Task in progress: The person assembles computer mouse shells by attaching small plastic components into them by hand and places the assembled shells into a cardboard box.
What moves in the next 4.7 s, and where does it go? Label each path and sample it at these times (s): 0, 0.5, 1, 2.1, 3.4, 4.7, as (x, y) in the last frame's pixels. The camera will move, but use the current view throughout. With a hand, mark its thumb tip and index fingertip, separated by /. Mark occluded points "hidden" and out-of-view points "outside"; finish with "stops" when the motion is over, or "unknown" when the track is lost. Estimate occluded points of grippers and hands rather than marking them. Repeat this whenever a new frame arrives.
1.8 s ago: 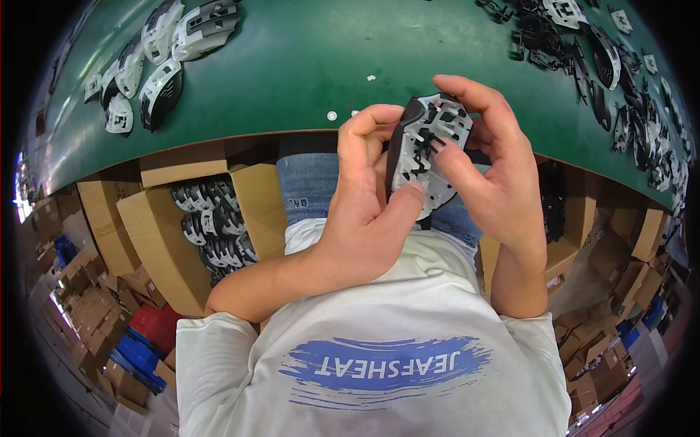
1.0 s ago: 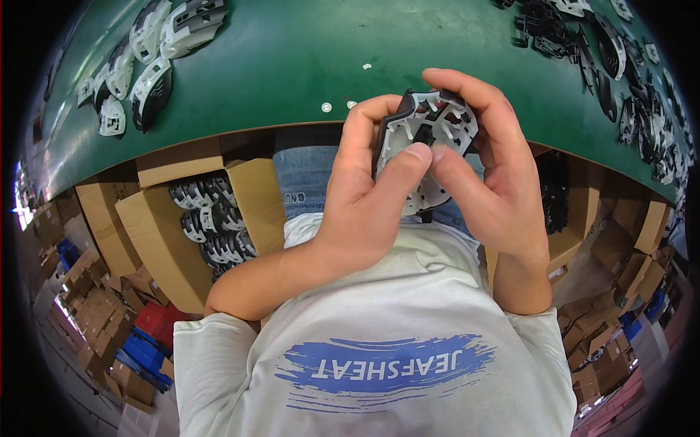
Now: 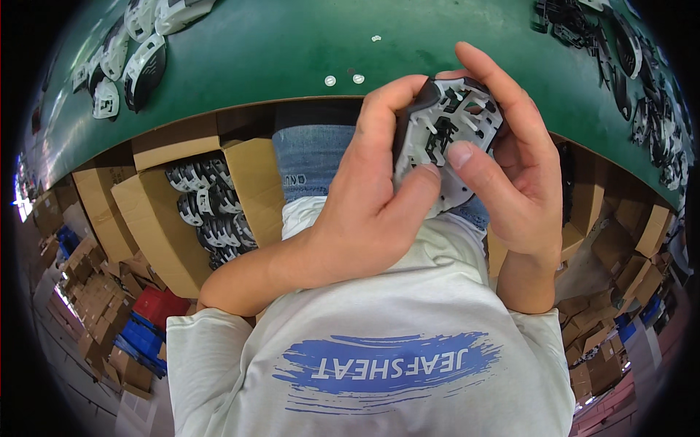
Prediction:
black and white mouse shell: (446, 140) (435, 133) (434, 152) (229, 270) hidden hidden
small black plastic insert: hidden hidden hidden hidden outside (446, 51)
left hand: (422, 169)/(419, 90) (413, 155)/(406, 77) (409, 175)/(411, 90) (224, 268)/(229, 267) unknown
right hand: (458, 151)/(463, 56) (444, 159)/(458, 57) (439, 172)/(451, 76) (359, 144)/(312, 88) outside (484, 54)/(490, 17)

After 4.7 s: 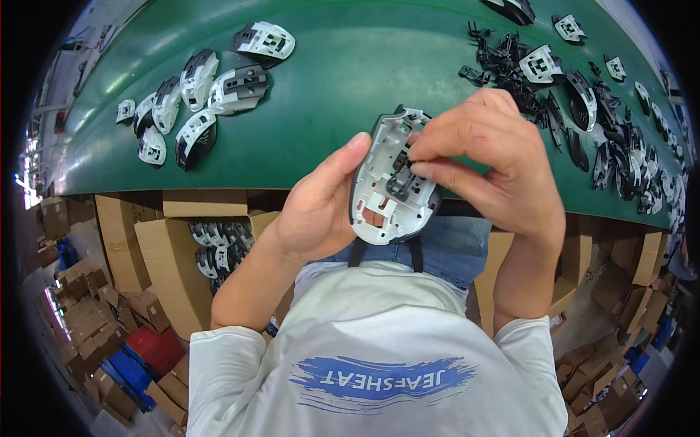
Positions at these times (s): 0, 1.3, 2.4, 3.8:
black and white mouse shell: (396, 177) (416, 191) (415, 172) (413, 196)
small black plastic insert: (401, 176) (413, 192) (411, 171) (407, 194)
left hand: (348, 134)/(413, 139) (393, 158)/(434, 154) (397, 188)/(385, 129) (370, 164)/(416, 156)
right hand: (425, 172)/(425, 153) (445, 186)/(440, 178) (417, 185)/(447, 119) (418, 211)/(427, 132)

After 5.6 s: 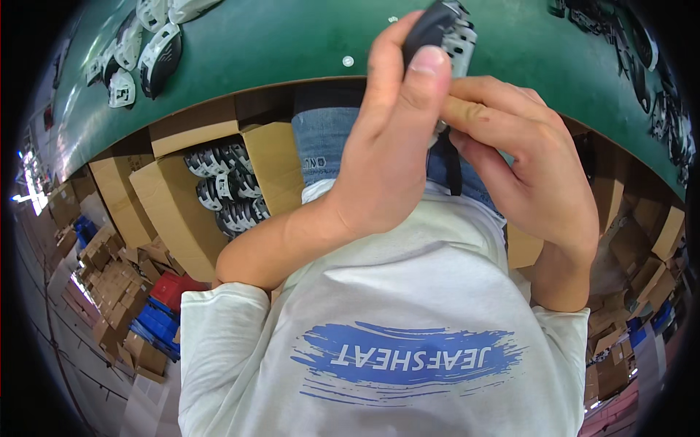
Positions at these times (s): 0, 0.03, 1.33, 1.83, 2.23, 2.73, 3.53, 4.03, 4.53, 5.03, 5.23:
black and white mouse shell: (443, 60) (448, 60) (495, 93) (493, 95) (495, 101) (458, 96) (442, 73) (376, 96) (217, 239) hidden hidden
small black plastic insert: hidden hidden (491, 93) hidden hidden hidden (432, 68) (370, 96) hidden hidden hidden
left hand: (422, 38)/(435, 18) (426, 39)/(438, 20) (462, 64)/(480, 30) (506, 83)/(487, 40) (492, 100)/(489, 53) (430, 68)/(459, 61) (350, 31)/(444, 19) (299, 70)/(383, 29) (218, 235)/(207, 236) (269, 229)/(249, 224) (217, 231)/(206, 228)
right hand: (473, 136)/(436, 103) (475, 137)/(438, 104) (519, 199)/(503, 141) (506, 212)/(504, 155) (485, 230)/(495, 154) (462, 207)/(451, 147) (477, 181)/(458, 107) (506, 76)/(486, 27) outside unknown

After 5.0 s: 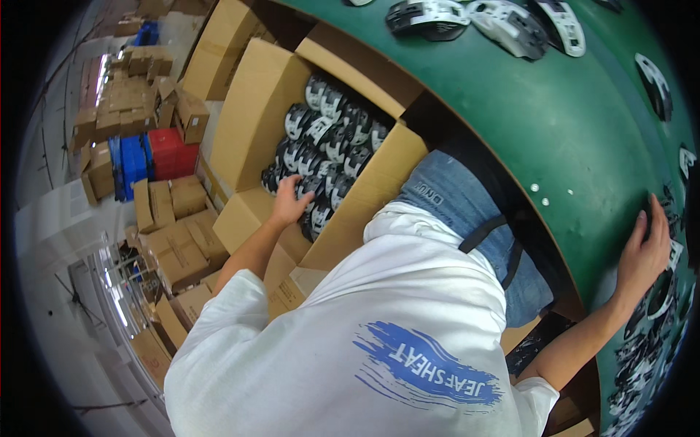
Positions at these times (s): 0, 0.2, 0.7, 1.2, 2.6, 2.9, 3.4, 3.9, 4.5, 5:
black and white mouse shell: outside outside outside (602, 65) (582, 258) (576, 256) (567, 256) (565, 260) (561, 259) (556, 256)
small black plastic insert: hidden hidden (604, 234) (601, 262) (586, 270) (586, 268) (579, 263) (570, 259) (563, 259) (556, 256)
left hand: (310, 194)/(297, 175) (275, 158)/(267, 146) unknown
right hand: (650, 212)/(657, 195) (632, 208)/(637, 195) (600, 242)/(615, 235) (603, 263)/(615, 259) (591, 273)/(609, 274) (591, 272)/(604, 270) (576, 275)/(593, 266) (573, 278)/(603, 268) (552, 277)/(596, 241) (550, 274)/(587, 238)

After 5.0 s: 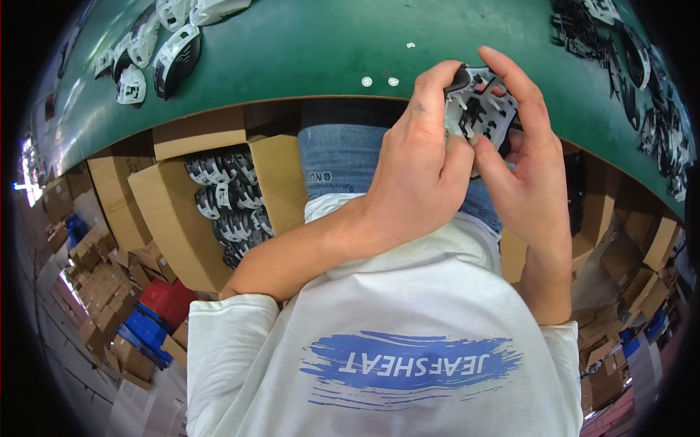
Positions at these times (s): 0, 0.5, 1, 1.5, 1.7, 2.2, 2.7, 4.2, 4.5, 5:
black and white mouse shell: (479, 115) (480, 112) (482, 135) (464, 122) (449, 82) (447, 74) (446, 74) hidden hidden hidden
small black plastic insert: (472, 116) (477, 103) (480, 134) (462, 120) (437, 80) hidden hidden hidden hidden hidden
left hand: (454, 136)/(453, 67) (466, 111)/(458, 52) (457, 92)/(463, 68) (413, 57)/(470, 56) (371, 24)/(438, 8) (426, 58)/(445, 24) (438, 64)/(438, 26) (159, 176)/(156, 177) (104, 107)/(95, 100) unknown
right hand: (490, 139)/(489, 63) (493, 129)/(499, 30) (528, 166)/(494, 49) (505, 155)/(485, 40) (505, 143)/(527, 72) (468, 171)/(443, 132) (465, 169)/(435, 126) (497, 79)/(480, 47) (479, 32)/(469, 15) outside

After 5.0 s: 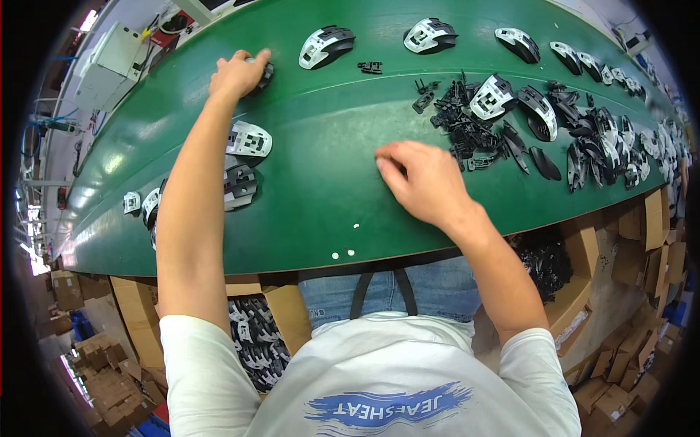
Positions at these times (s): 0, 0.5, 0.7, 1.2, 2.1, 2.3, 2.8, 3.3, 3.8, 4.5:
black and white mouse shell: (252, 76) (231, 65) (263, 116) (352, 222) (383, 260) (385, 265) (380, 283) (395, 252) (408, 243) (312, 306)
small black plastic insert: (370, 68) (356, 53) (458, 102) (500, 161) (383, 266) (380, 271) (382, 284) (383, 262) (389, 259) (310, 303)
left hand: (266, 53)/(241, 55) (227, 61)/(221, 51) (219, 121)/(235, 96) (313, 207)/(359, 193) (375, 290)/(367, 195) (387, 289)/(375, 204) (397, 295)/(344, 242) (384, 275)/(380, 235) (387, 269)/(380, 238) (291, 303)/(313, 275)
right hand: (386, 161)/(384, 154) (357, 62)/(360, 56) (455, 109)/(459, 93) (489, 163)/(498, 156) (406, 274)/(412, 266) (402, 278)/(409, 271) (419, 261)/(403, 223) (410, 275)/(394, 220) (407, 276)/(400, 222) (371, 281)/(349, 226)

